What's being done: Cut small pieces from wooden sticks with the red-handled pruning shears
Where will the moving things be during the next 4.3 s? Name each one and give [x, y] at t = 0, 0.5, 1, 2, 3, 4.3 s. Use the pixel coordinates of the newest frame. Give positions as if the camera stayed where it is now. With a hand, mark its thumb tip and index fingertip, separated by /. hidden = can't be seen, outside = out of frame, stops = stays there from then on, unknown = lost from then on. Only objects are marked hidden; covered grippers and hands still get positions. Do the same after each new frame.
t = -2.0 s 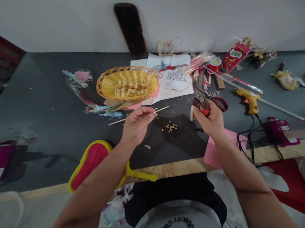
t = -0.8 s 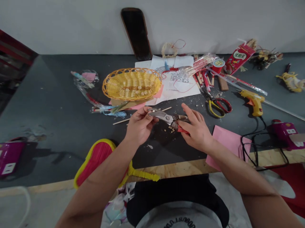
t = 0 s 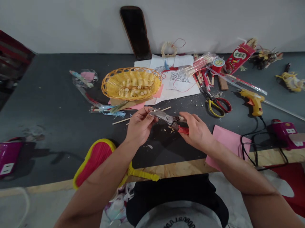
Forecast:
red-handled pruning shears: [173, 122] [174, 123] [176, 122] [185, 114] [174, 122] [176, 123]
left hand: [157, 114]/[153, 112] [160, 116]/[155, 114] [158, 113]/[155, 114] [160, 115]/[154, 112] [158, 116]/[149, 108] [159, 116]/[147, 109]
right hand: [180, 128]/[176, 116] [182, 128]/[176, 116] [183, 124]/[178, 116] [185, 121]/[190, 125] [180, 127]/[178, 125] [182, 128]/[181, 126]

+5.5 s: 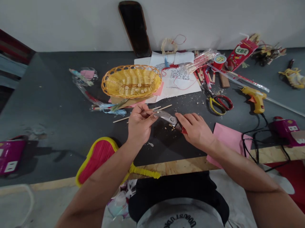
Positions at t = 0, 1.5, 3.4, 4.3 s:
red-handled pruning shears: [175, 122] [186, 108] [210, 88] [216, 91]
left hand: [161, 115]/[147, 111] [168, 119]/[166, 119] unknown
right hand: [182, 126]/[175, 114] [188, 114]/[185, 105] [202, 100]/[205, 106] [217, 98]/[201, 95]

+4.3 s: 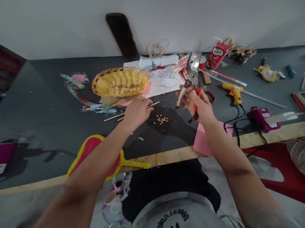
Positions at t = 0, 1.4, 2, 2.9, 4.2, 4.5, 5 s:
red-handled pruning shears: [192, 84] [164, 111] [161, 114] [163, 117] stops
left hand: [152, 106]/[152, 106] [142, 103]/[144, 102] [145, 103]/[144, 108] [146, 108]/[149, 112] [148, 109]/[149, 113] stops
right hand: [192, 90]/[182, 90] [165, 118]/[164, 115] [164, 121]/[162, 117] [171, 122]/[162, 108] [172, 122]/[163, 108] [172, 123]/[163, 112] [172, 122]/[162, 107]

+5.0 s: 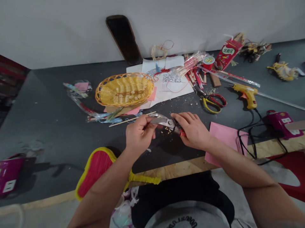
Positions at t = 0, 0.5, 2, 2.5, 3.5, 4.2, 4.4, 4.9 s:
red-handled pruning shears: [173, 125] [174, 126] [174, 129] [173, 126] [173, 126] [174, 127] [174, 129] [178, 119]
long thin wooden stick: [148, 124] [149, 125] [148, 126] [149, 125] [149, 126] [149, 127] [152, 130] [150, 123]
left hand: [156, 120]/[160, 125] [157, 121]/[160, 127] [156, 123]/[159, 130] [155, 121]/[159, 125] [158, 122]/[158, 122] [158, 122]/[160, 128] [161, 124]/[161, 132] [159, 120]/[157, 120]
right hand: [181, 131]/[171, 115] [181, 133]/[171, 119] [181, 136]/[170, 125] [180, 132]/[170, 116] [182, 133]/[171, 119] [181, 133]/[171, 120] [180, 132]/[172, 124] [182, 123]/[178, 117]

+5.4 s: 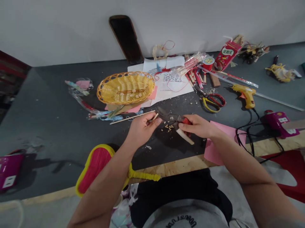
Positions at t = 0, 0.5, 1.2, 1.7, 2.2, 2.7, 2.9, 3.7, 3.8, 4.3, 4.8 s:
red-handled pruning shears: [176, 121] [190, 104] [192, 101] [190, 102] [189, 104] [193, 99] [183, 108] [173, 117] [173, 117] [174, 119] [175, 120]
long thin wooden stick: [149, 123] [141, 127] [141, 127] [141, 127] [140, 121] stops
left hand: [161, 119]/[160, 122] [155, 119]/[157, 117] [159, 120]/[160, 122] [157, 122]/[162, 121] [156, 119]/[160, 113] [162, 120]/[163, 123] [157, 114]/[156, 114] [151, 110]/[149, 110] [151, 110]/[149, 109] [152, 110]/[149, 110] [154, 110]/[152, 113]
right hand: [177, 126]/[182, 129] [188, 109]/[187, 111] [190, 102]/[186, 104] [188, 104]/[184, 106] [186, 106]/[182, 107] [187, 110]/[187, 107] [187, 118]/[183, 116] [180, 124]/[175, 122] [180, 123]/[175, 122] [180, 123]/[177, 124] [176, 125]/[181, 126]

